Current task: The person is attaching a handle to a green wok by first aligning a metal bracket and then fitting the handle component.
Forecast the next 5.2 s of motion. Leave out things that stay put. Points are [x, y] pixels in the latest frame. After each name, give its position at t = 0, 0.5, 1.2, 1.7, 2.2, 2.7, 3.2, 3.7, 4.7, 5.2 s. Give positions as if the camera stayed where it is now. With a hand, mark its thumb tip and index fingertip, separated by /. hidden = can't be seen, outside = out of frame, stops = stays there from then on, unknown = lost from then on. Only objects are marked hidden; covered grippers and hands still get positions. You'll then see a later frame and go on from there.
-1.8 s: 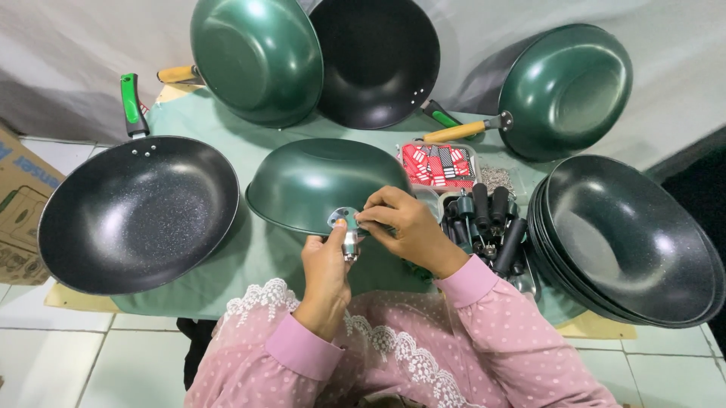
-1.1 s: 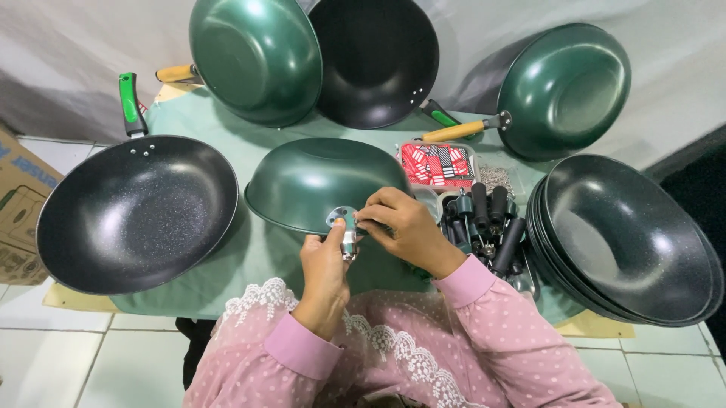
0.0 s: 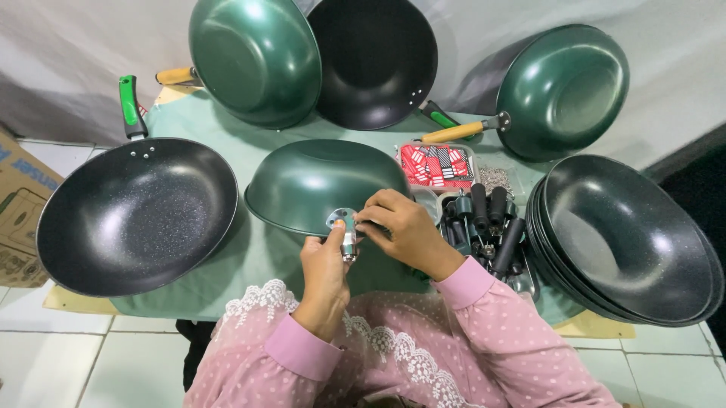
right hand: [358, 222]/[359, 220] [359, 223]/[358, 222] [359, 218]/[361, 214] [359, 224]/[353, 216] [358, 222]/[356, 216] [360, 225]/[355, 218] [358, 221]/[361, 219] [371, 204]/[366, 202] [357, 221]/[359, 216] [369, 205]/[365, 202]

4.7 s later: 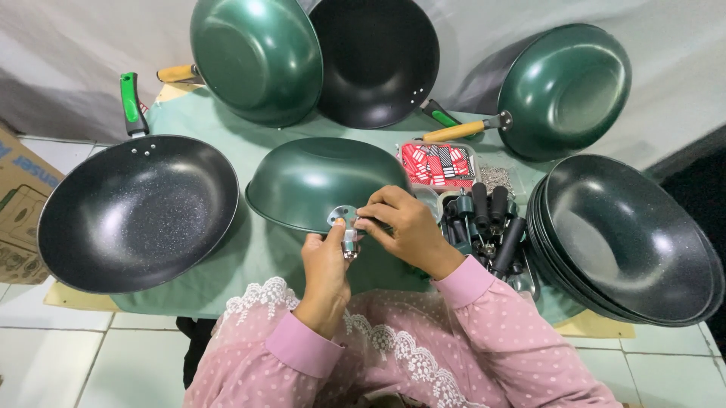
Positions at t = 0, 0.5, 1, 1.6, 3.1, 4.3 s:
right hand: [358, 219]/[361, 215] [370, 204]/[366, 200] [360, 220]/[359, 218] [364, 209]/[369, 210] [370, 202]/[371, 200] [359, 218]/[363, 217]

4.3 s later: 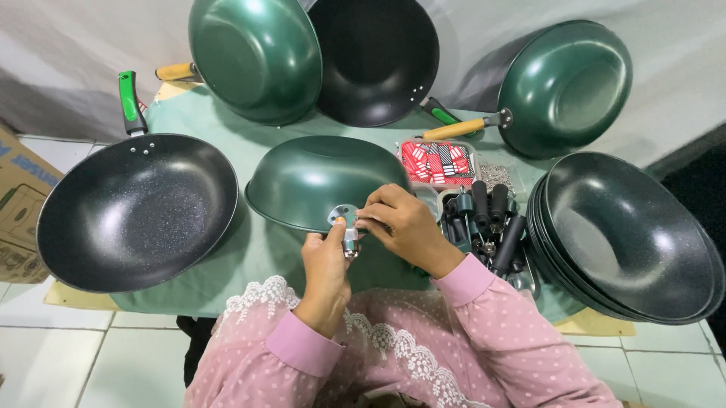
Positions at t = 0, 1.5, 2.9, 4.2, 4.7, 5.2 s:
right hand: [358, 216]/[362, 216] [358, 218]/[361, 217] [359, 218]/[359, 217] [359, 220]/[358, 218] [359, 216]/[362, 216] [369, 203]/[371, 204]

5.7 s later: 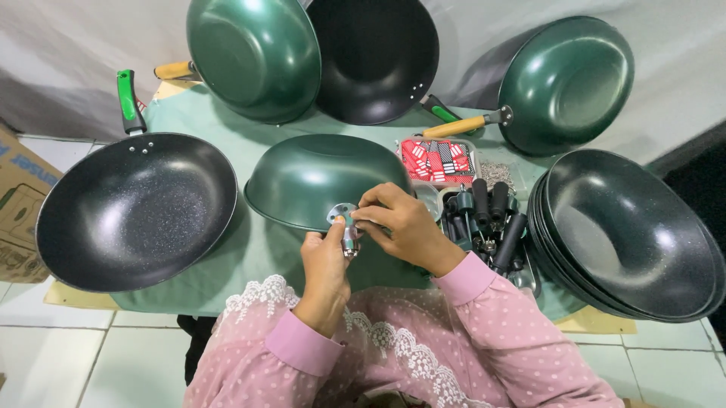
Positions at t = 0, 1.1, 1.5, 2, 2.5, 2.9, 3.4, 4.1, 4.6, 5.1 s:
right hand: [357, 220]/[357, 219] [368, 202]/[370, 203] [357, 222]/[356, 218] [359, 215]/[360, 215] [360, 210]/[366, 212] [369, 200]/[369, 198] [359, 219]/[358, 215] [360, 215]/[361, 216] [359, 215]/[361, 215] [369, 202]/[369, 204]

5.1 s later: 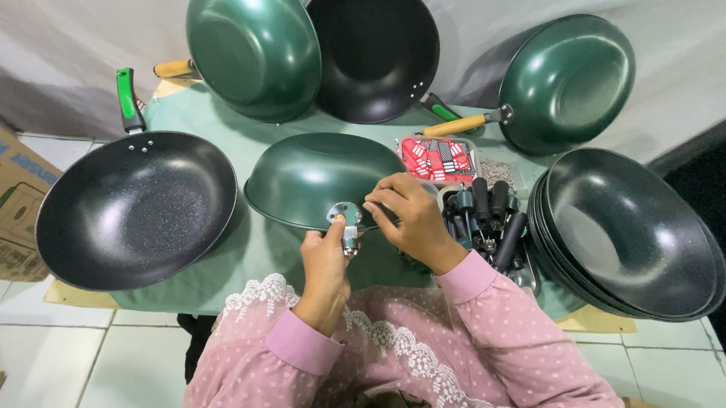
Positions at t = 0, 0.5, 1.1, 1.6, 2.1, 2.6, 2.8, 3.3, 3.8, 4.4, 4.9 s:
right hand: [369, 201]/[369, 203] [359, 217]/[361, 213] [358, 214]/[360, 214] [357, 215]/[360, 214] [356, 216]/[359, 214] [354, 214]/[364, 215] [354, 215]/[365, 216] [363, 204]/[365, 202] [355, 215]/[360, 213] [357, 209]/[365, 212] [356, 216]/[357, 213]

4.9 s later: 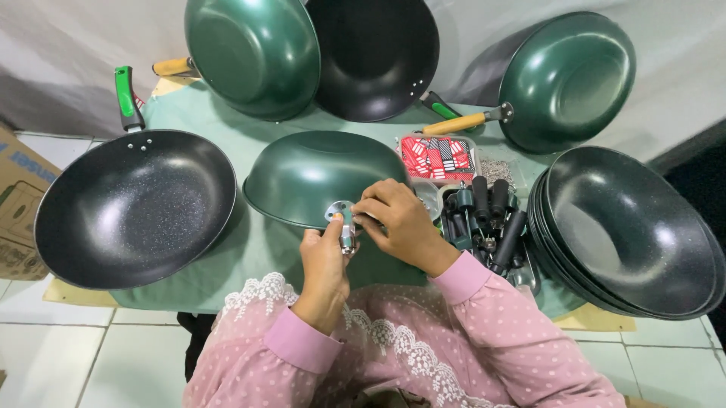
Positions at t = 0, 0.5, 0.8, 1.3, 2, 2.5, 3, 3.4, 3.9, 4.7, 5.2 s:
right hand: [355, 214]/[357, 212] [355, 213]/[357, 212] [353, 215]/[359, 212] [369, 195]/[374, 196] [424, 186]/[424, 184] [416, 195]/[416, 196] [408, 193]/[413, 198] [406, 195]/[411, 197] [410, 199]/[413, 199] [338, 276]/[347, 272] [326, 233]/[331, 231]

